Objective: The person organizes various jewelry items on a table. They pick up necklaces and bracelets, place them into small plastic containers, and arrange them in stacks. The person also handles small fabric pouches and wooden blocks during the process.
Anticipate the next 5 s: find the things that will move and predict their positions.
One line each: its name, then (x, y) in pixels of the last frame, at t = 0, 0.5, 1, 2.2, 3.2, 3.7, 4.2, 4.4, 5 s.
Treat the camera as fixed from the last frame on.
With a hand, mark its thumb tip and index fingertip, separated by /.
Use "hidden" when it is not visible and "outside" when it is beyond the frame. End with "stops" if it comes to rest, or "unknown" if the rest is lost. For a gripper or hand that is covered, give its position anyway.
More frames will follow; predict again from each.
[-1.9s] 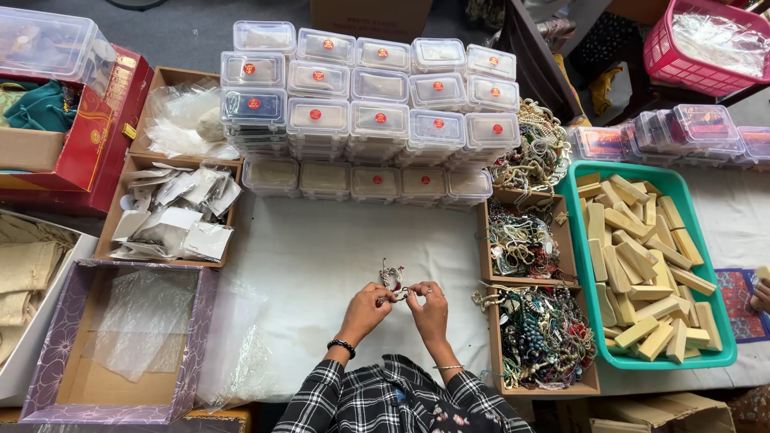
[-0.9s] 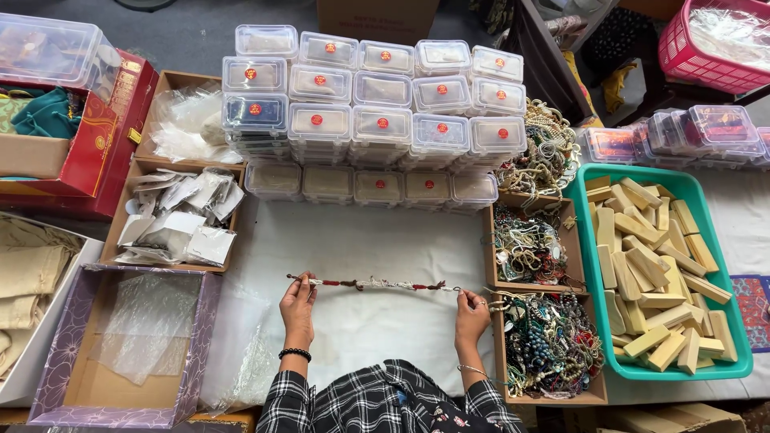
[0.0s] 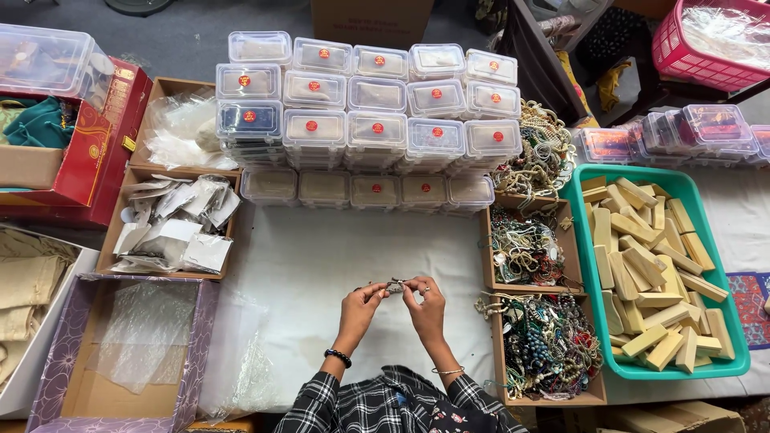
left hand: (382, 291)/(385, 284) (389, 294)/(390, 292) (387, 295)/(393, 297) (385, 294)/(390, 292) (382, 299)/(384, 296) (385, 300)/(388, 300) stops
right hand: (405, 287)/(406, 283) (400, 290)/(400, 287) (401, 291)/(397, 289) (396, 296)/(393, 291) (391, 302)/(395, 298) (392, 301)/(397, 295) (394, 303)/(394, 294) (393, 306)/(395, 296) (394, 306)/(396, 301)

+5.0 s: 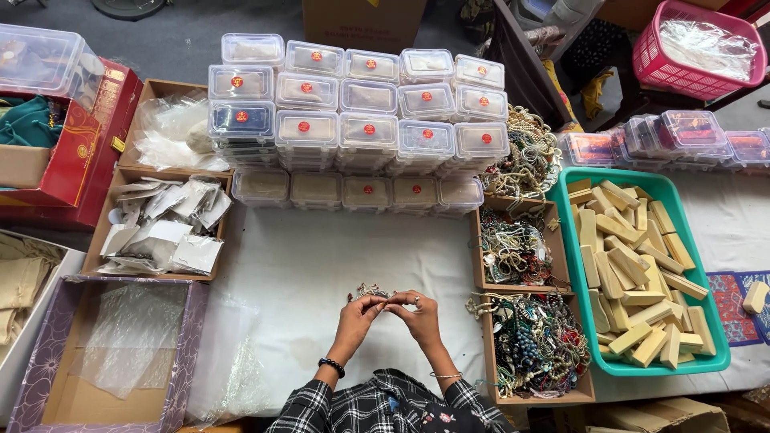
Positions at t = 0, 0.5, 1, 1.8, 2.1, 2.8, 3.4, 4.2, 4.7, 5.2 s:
red and silver beaded necklace: (373, 292) (374, 293) (373, 292) (375, 292) (376, 299) (369, 299) (382, 298) (336, 255) (312, 243) (378, 284)
left hand: (382, 304)/(386, 302) (381, 306)/(383, 303) (381, 303)/(385, 300) (383, 299)/(384, 294) (387, 314)/(388, 297) (351, 301)/(354, 297) (382, 312)/(380, 304) (320, 268)/(317, 260) (309, 266)/(307, 255) (348, 334)/(350, 326)
right hand: (388, 306)/(389, 301) (387, 308)/(390, 303) (390, 303)/(388, 298) (391, 302)/(390, 295) (393, 305)/(394, 299) (404, 296)/(406, 293) (391, 297)/(393, 292) (358, 241)/(359, 233) (351, 240)/(351, 233) (436, 296)/(438, 290)

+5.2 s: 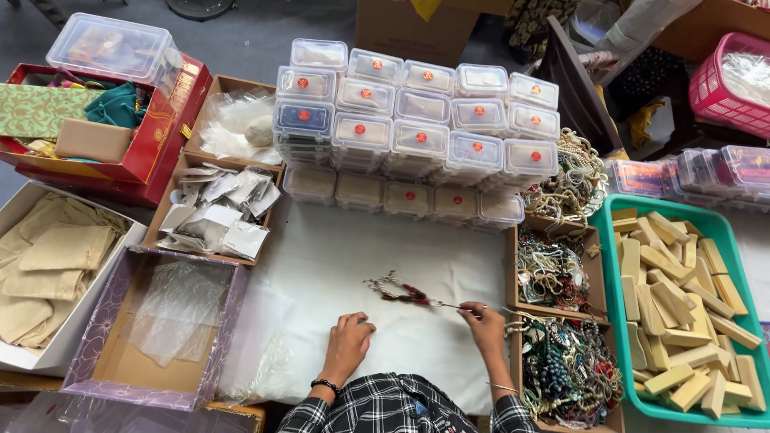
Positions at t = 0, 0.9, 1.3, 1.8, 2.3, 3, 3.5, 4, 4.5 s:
red and silver beaded necklace: (403, 292) (428, 285) (434, 283) (411, 285) (429, 275) (440, 279) (400, 286) (409, 279) (409, 278)
beige drawstring pouch: (69, 247) (69, 247) (80, 248) (100, 247) (261, 267) (394, 287) (401, 296) stops
left hand: (370, 338)/(373, 330) (109, 286)/(104, 259) (118, 271)/(125, 255) (91, 250)/(89, 250) (298, 264)/(285, 243) (393, 289)/(376, 273) (396, 295)/(377, 275) (391, 292)/(373, 274) (397, 294)/(379, 275)
right hand: (459, 311)/(462, 305) (470, 309)/(477, 305) (473, 313)/(480, 310) (467, 281)/(474, 274) (452, 269)/(457, 260) (448, 274)/(452, 263) (445, 272)/(449, 262) (441, 273)/(445, 263) (428, 282)/(430, 268)

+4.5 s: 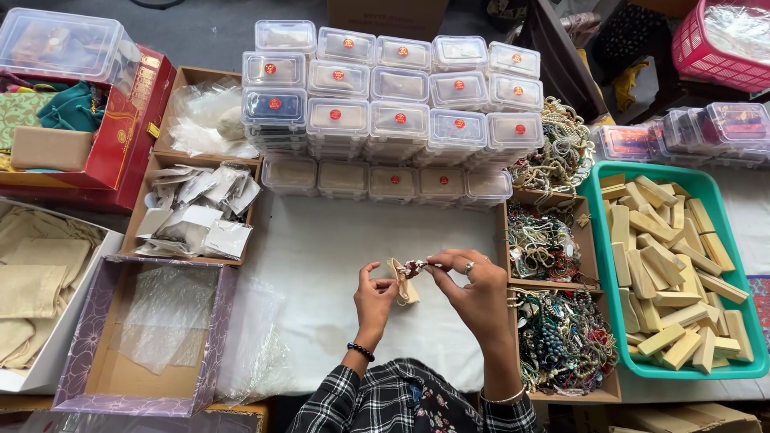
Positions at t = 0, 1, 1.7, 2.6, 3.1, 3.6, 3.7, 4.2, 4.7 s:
beige drawstring pouch: (403, 284) (408, 268) (408, 262) (407, 277) (411, 289) (396, 259) stops
left hand: (398, 282)/(379, 264) (405, 277)/(390, 264) (412, 282)/(398, 276) (402, 281)/(388, 273) (406, 294)/(398, 269) (367, 315)/(371, 304) (363, 325)/(363, 316) (380, 301)/(368, 301) (384, 290)/(379, 289)
right hand: (431, 270)/(432, 256) (423, 270)/(422, 261) (425, 276)/(427, 251) (421, 276)/(423, 253) (420, 278)/(423, 275) (430, 316)/(428, 307) (432, 316)/(430, 308) (427, 293)/(429, 291) (402, 284)/(402, 279)

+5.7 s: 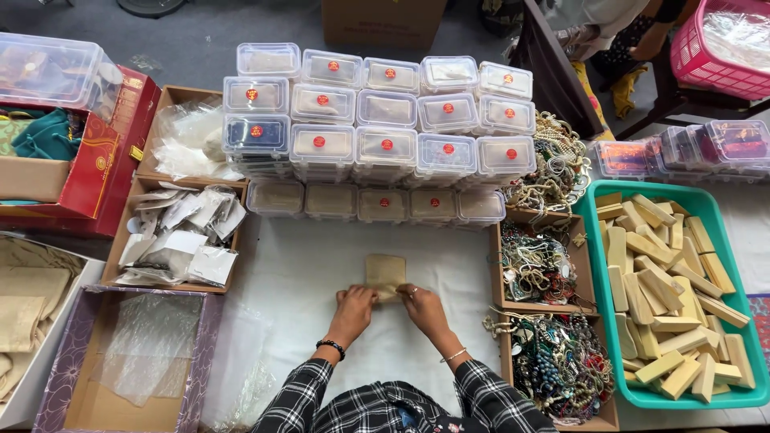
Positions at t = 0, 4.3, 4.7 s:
beige drawstring pouch: (385, 277) (514, 279) (516, 259)
right hand: (399, 296)/(397, 291) (513, 274)/(515, 277) (525, 264)/(535, 242)

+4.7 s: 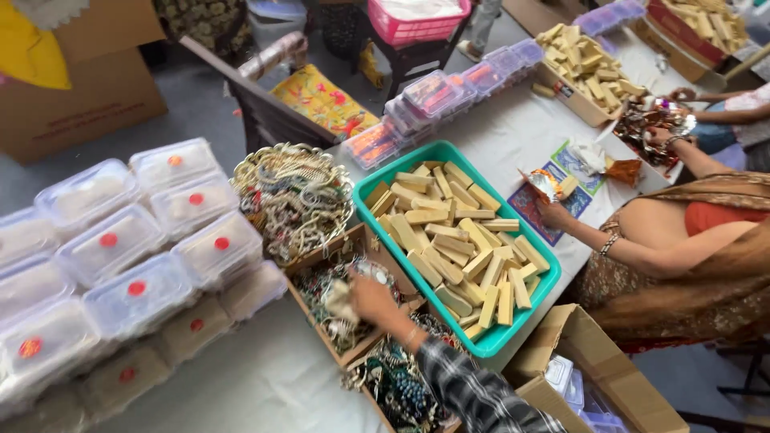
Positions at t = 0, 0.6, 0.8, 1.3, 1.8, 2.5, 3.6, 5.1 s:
beige drawstring pouch: (340, 301) (319, 373) (305, 411) (279, 417) (280, 408) outside outside outside
left hand: (273, 416)/(252, 406) outside outside outside outside outside outside outside
right hand: (351, 300)/(350, 271) (321, 372)/(323, 361) (303, 410)/(306, 398) (273, 420)/(279, 406) (276, 409)/(277, 399) outside outside (284, 428)/(252, 419)

